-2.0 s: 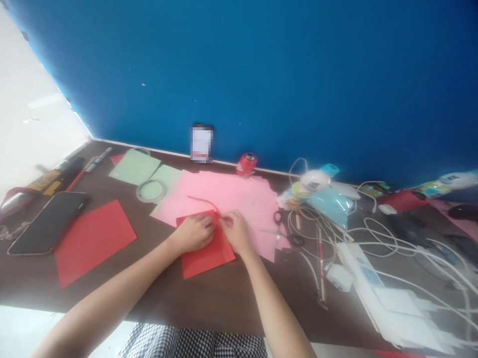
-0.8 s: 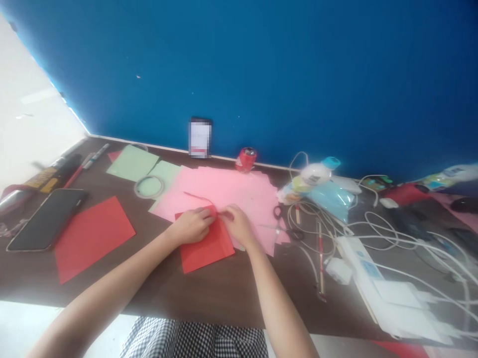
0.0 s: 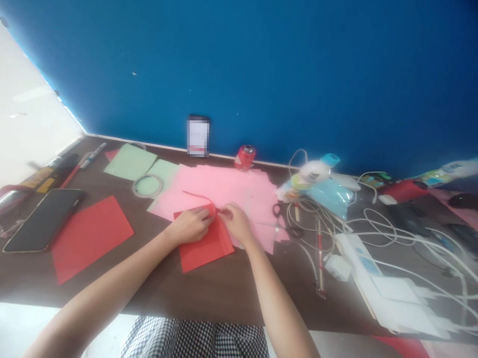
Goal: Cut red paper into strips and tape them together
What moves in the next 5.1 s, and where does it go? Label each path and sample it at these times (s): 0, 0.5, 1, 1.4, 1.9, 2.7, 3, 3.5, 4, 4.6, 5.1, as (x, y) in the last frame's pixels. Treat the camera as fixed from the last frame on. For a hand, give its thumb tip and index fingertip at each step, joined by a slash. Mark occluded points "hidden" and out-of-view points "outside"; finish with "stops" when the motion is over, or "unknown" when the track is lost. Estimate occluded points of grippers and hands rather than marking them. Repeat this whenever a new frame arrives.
red paper sheet: (204, 239) (204, 238) (204, 239) (204, 238) (204, 239) (204, 239) (204, 239) (205, 215) stops
left hand: (207, 223)/(209, 221) (203, 223)/(211, 220) (205, 223)/(212, 221) (206, 223)/(211, 221) (205, 222)/(210, 220) (205, 221)/(211, 220) (205, 222)/(212, 219) (193, 199)/(186, 180) (199, 199)/(200, 198) (197, 198)/(197, 197) (194, 198)/(195, 198)
right hand: (221, 213)/(219, 213) (222, 214)/(219, 215) (221, 214)/(219, 214) (221, 214)/(219, 215) (221, 214)/(220, 215) (221, 214)/(220, 215) (222, 215)/(220, 215) (227, 205)/(228, 206) (228, 204)/(227, 206) stops

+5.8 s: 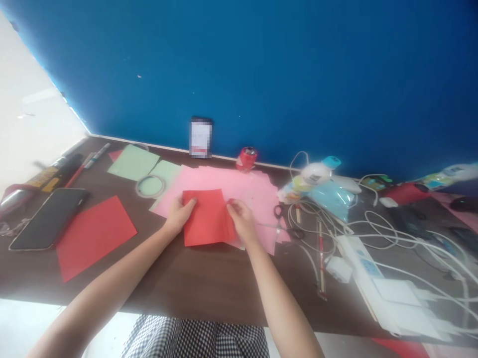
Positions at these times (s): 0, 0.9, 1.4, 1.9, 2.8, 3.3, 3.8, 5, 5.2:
red paper sheet: (207, 217) (209, 214) (208, 213) (208, 212) (207, 211) (204, 212) (202, 209) (191, 191) (190, 190)
black-handled scissors: (278, 219) (278, 219) (278, 219) (278, 219) (278, 219) (278, 219) (279, 219) (241, 214) (233, 223)
thin red paper strip: hidden (235, 197) (234, 195) (230, 201) (230, 197) (226, 200) hidden (213, 211) (213, 211)
left hand: (196, 198)/(198, 197) (197, 196)/(196, 195) (195, 196)/(195, 195) (195, 195)/(194, 195) (193, 194)/(193, 193) (193, 194)/(191, 191) (190, 192)/(185, 184) (173, 182)/(163, 177) (170, 181)/(161, 177)
right hand: (228, 205)/(228, 204) (230, 203)/(229, 205) (229, 203)/(229, 204) (228, 205)/(228, 205) (229, 204)/(228, 204) (229, 205)/(227, 206) (291, 232)/(275, 215) (241, 214)/(241, 224) (231, 221)/(233, 233)

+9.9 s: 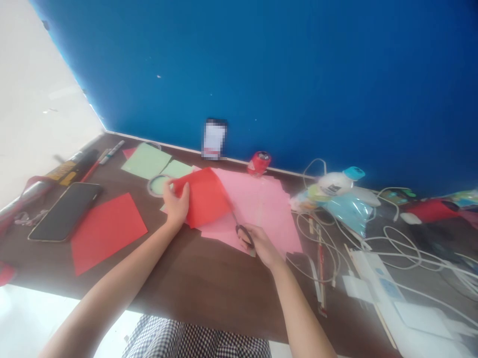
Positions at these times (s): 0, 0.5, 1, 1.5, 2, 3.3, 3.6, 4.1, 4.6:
red paper sheet: (204, 198) (204, 197) (203, 197) (203, 197) (203, 198) (206, 199) (209, 203) stops
left hand: (187, 184)/(179, 180) (187, 184)/(179, 180) (187, 184)/(179, 180) (187, 184)/(178, 180) (187, 184)/(178, 180) (190, 186)/(182, 181) (195, 188)/(186, 183) stops

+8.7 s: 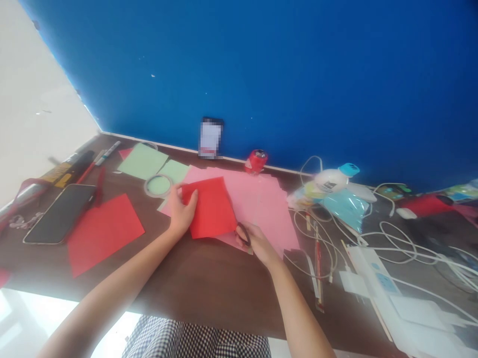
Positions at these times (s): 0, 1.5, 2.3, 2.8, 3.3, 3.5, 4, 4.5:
red paper sheet: (210, 207) (206, 207) (200, 198) stops
black-handled scissors: (239, 226) (269, 215) (257, 214) (237, 232) stops
thin red paper strip: hidden (256, 210) (250, 203) (256, 208) stops
left hand: (196, 192)/(187, 185) (194, 189)/(184, 178) (186, 186)/(176, 178) stops
right hand: (236, 225)/(245, 237) (256, 215)/(265, 216) (251, 217)/(252, 218) (234, 234)/(240, 244) (233, 232)/(234, 242) stops

